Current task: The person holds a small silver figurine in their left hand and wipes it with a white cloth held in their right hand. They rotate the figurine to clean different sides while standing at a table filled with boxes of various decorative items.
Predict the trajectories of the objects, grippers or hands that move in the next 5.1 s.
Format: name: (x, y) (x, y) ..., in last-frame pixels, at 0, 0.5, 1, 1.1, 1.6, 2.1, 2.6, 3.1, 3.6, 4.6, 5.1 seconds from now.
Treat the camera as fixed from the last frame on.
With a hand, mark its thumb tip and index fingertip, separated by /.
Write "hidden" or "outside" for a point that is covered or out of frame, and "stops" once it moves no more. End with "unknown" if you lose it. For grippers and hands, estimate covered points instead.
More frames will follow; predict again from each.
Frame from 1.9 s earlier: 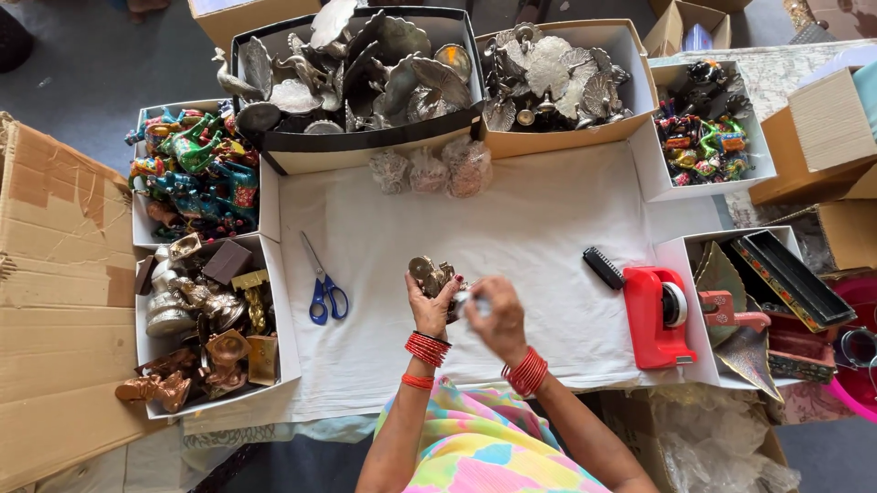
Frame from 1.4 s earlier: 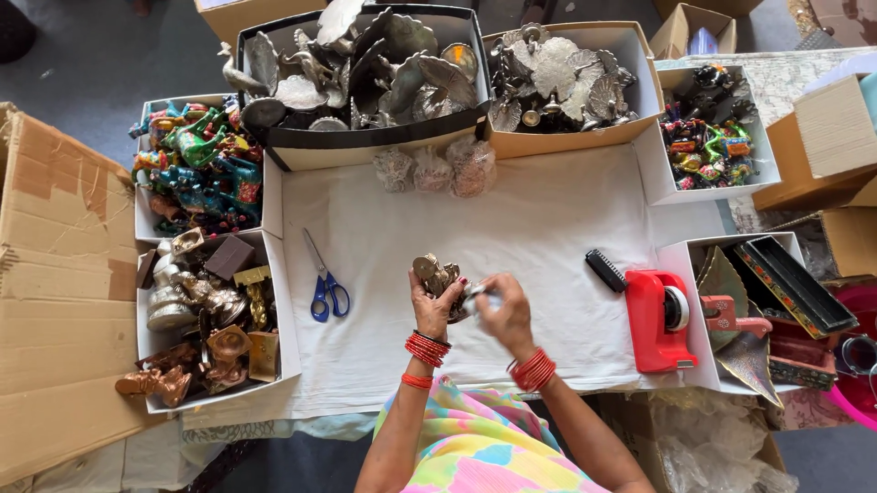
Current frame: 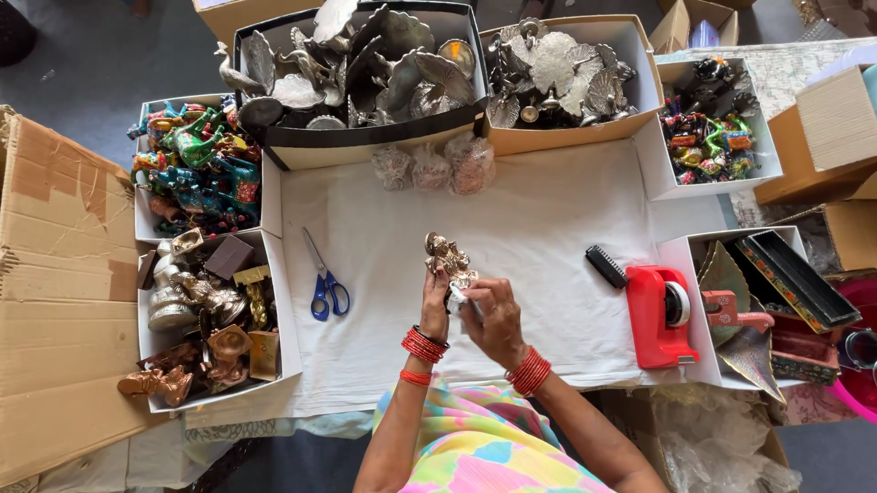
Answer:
small silver figurine: (448, 262) (444, 269) (450, 268) (449, 266) (459, 239) (455, 241) (457, 245) (456, 248) (458, 250) (457, 258) (469, 251)
white cloth: (462, 297) (474, 298) (482, 296) (484, 294) (464, 286) (449, 289) (457, 289) (467, 286) (481, 281) (489, 271) (486, 277)
left hand: (437, 268)/(449, 252) (428, 269)/(439, 249) (438, 266)/(447, 248) (435, 264)/(444, 243) (438, 243)/(459, 219) (437, 239)/(452, 219) (438, 242)/(450, 223) (438, 241)/(451, 220) (444, 245)/(454, 221) (433, 238)/(463, 234) (449, 232)/(478, 229)
right hand: (467, 300)/(470, 292) (472, 300)/(478, 291) (487, 289)/(489, 285) (489, 280)/(492, 278) (471, 295)/(475, 275) (468, 301)/(465, 293) (472, 293)/(472, 287) (475, 287)/(475, 280) (487, 280)/(486, 273) (489, 282)/(490, 276) (494, 289)/(493, 283)

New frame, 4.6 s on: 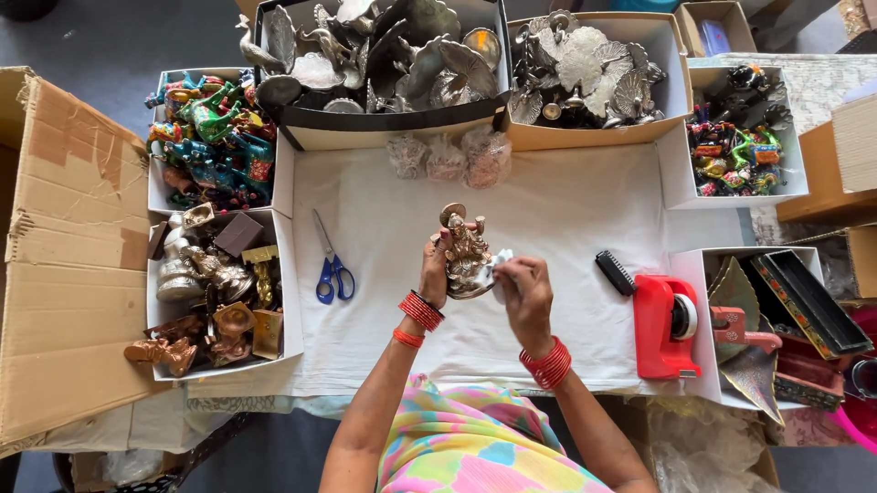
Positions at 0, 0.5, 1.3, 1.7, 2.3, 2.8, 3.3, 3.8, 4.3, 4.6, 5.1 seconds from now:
small silver figurine: (466, 251) (478, 244) (481, 253) (481, 272) (487, 277) (484, 266) (481, 273) (499, 301) (503, 303) (497, 299) (495, 296)
white cloth: (497, 266) (494, 272) (508, 270) (501, 244) (491, 263) (491, 275) (532, 279) (533, 283) (507, 279) (519, 271) (503, 251)
left hand: (443, 229)/(474, 226) (459, 224)/(489, 223) (468, 230)/(490, 233) (462, 246)/(481, 244) (468, 247)/(491, 252) (459, 247)/(484, 250) (439, 247)/(484, 245) (469, 278)/(502, 281) (486, 287)/(505, 279) (481, 285)/(500, 277) (476, 279)/(495, 275)
right hand: (497, 277)/(498, 271) (500, 284)/(500, 279) (512, 274)/(512, 268) (510, 264)/(508, 247) (496, 278)/(499, 263) (499, 282)/(498, 268) (550, 279)/(550, 262) (542, 280)/(544, 268) (521, 288)/(515, 276) (519, 283)/(518, 272) (511, 273)/(504, 261)

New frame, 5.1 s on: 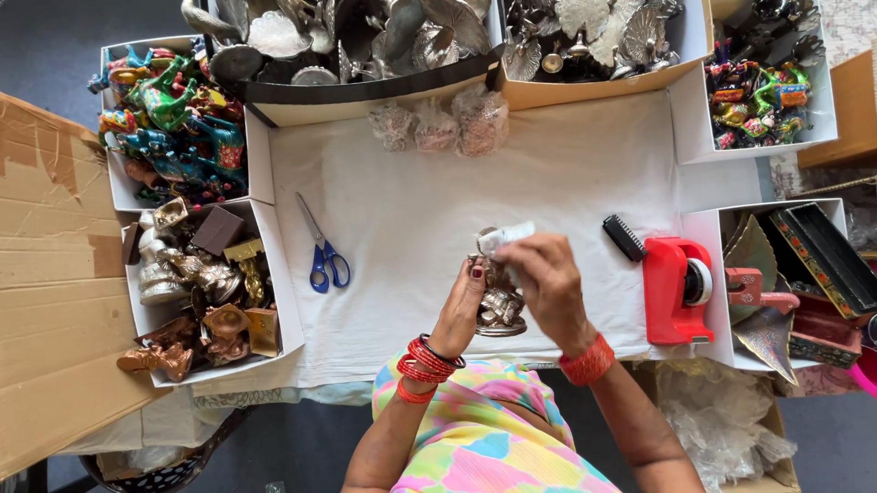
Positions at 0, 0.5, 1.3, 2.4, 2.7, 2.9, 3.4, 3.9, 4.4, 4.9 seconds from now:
small silver figurine: (497, 285) (487, 237) (481, 230) (485, 224) (481, 221) (483, 220) (466, 214) (473, 220) (477, 220) (482, 227)
white cloth: (504, 238) (488, 194) (487, 184) (486, 181) (509, 196) (512, 185) (485, 200) (508, 200) (501, 178) (520, 231)
left hand: (476, 269)/(497, 260) (470, 215)/(490, 203) (462, 208)/(481, 197) (470, 204)/(490, 194) (466, 201)/(486, 198) (467, 203)/(484, 199) (449, 195)/(468, 191) (457, 198)/(476, 189) (458, 196)/(480, 189) (469, 208)/(481, 205)
right hand: (514, 261)/(506, 250) (502, 214)/(494, 204) (490, 210)/(481, 203) (498, 185)/(496, 174) (503, 221)/(499, 206) (504, 203)/(502, 195) (489, 219)/(488, 219) (501, 203)/(511, 190) (519, 191)/(523, 180) (510, 228)/(510, 216)

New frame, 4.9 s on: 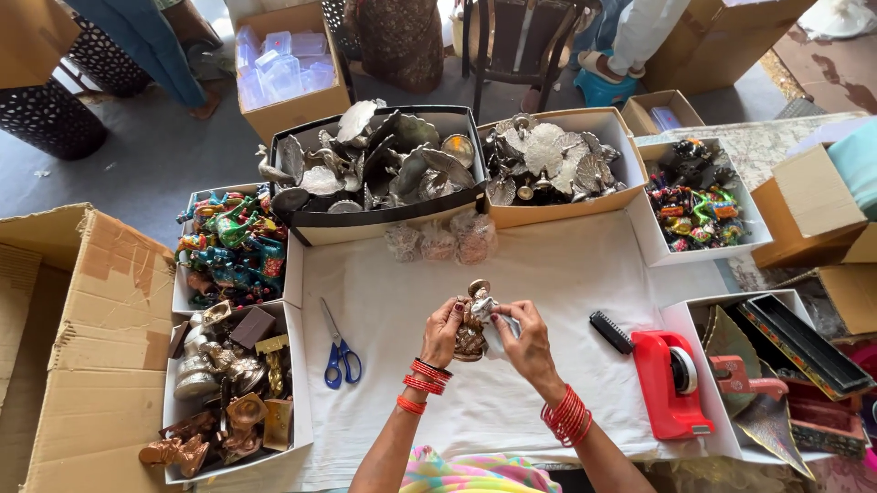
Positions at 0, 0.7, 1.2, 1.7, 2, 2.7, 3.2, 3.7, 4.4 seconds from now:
white cloth: (504, 320) (498, 336) (501, 317) (501, 303) (492, 332) (488, 347) (499, 336) (497, 327) (497, 336)
right hand: (496, 318)/(495, 308) (501, 314)/(499, 308) (504, 305)/(503, 296) (506, 295)/(504, 288) (498, 315)/(496, 307) (493, 326)/(491, 318) (497, 326)/(493, 318) (507, 317)/(503, 310) (506, 322)/(501, 315)

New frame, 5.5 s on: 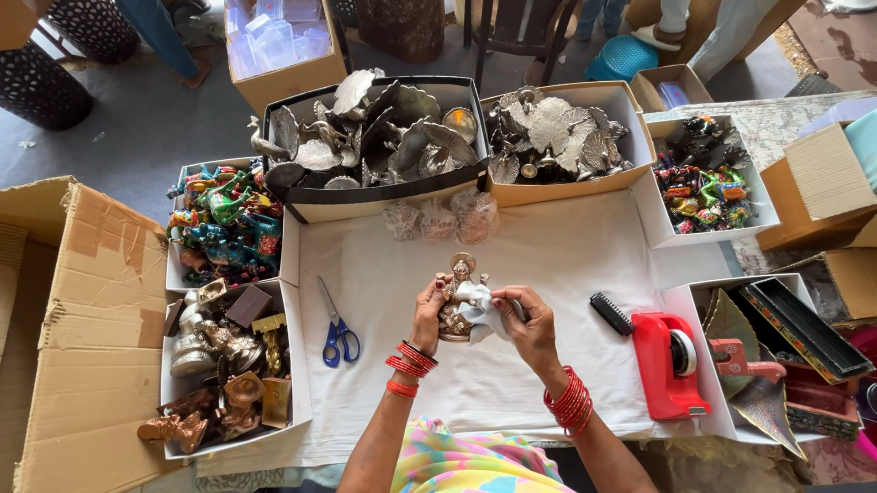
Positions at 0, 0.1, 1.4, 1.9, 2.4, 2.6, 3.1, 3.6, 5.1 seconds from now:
white cloth: (481, 307) (462, 315) (477, 303) (479, 300) (459, 307) (471, 300) (477, 299) (477, 298) (463, 303)
left hand: (440, 282)/(457, 275) (438, 278)/(461, 280) (448, 280)/(460, 274) (453, 284)/(460, 274) (449, 288)/(445, 272) (452, 286)/(443, 267) (457, 282)/(443, 264) (458, 281)/(440, 263) (451, 281)/(462, 264)
right hand: (496, 306)/(492, 298) (481, 317)/(480, 307) (484, 305)/(483, 298) (485, 303)/(485, 292) (467, 325)/(468, 316) (475, 313)/(478, 305) (480, 309)/(482, 304) (483, 306)/(486, 300) (475, 318)/(478, 313)

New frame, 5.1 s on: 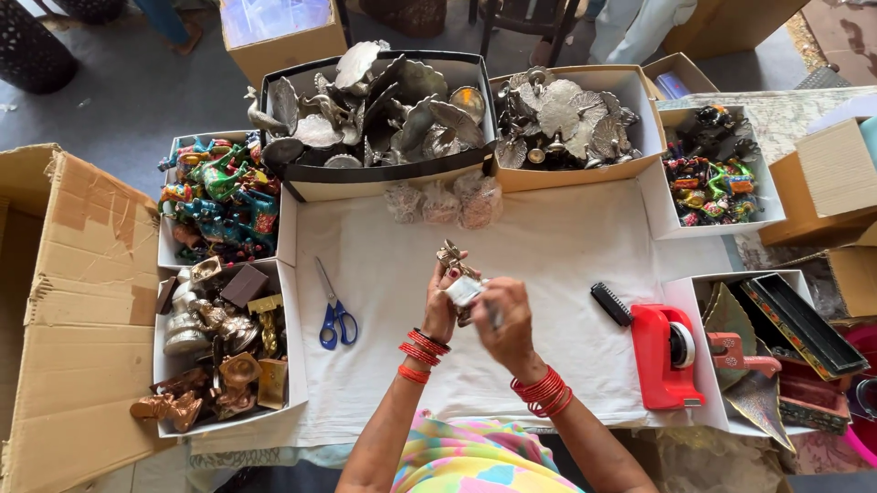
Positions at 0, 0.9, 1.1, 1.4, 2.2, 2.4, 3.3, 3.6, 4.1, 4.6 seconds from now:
small silver figurine: (455, 279) (454, 292) (454, 292) (459, 291) (477, 323) (475, 315) (468, 301) (468, 304) (465, 297) (454, 294)
white cloth: (465, 290) (453, 282) (454, 278) (479, 281) (471, 273) (462, 277) (458, 256) (457, 256) (471, 244) (461, 252)
left hand: (453, 268)/(463, 251) (431, 278)/(455, 271) (431, 274)/(453, 265) (436, 277)/(458, 270) (461, 298)/(477, 276) (460, 291)/(479, 279) (450, 272)/(473, 266) (446, 267)/(475, 267) (444, 264)/(477, 256) (435, 257)/(461, 254)
right hand: (476, 305)/(479, 301) (473, 298)/(466, 288) (475, 299)/(470, 288) (488, 286)/(485, 276) (485, 281)/(482, 268) (483, 287)/(477, 275) (477, 273)/(472, 264) (478, 271)/(471, 263) (484, 257)/(479, 248) (472, 274)/(464, 264)

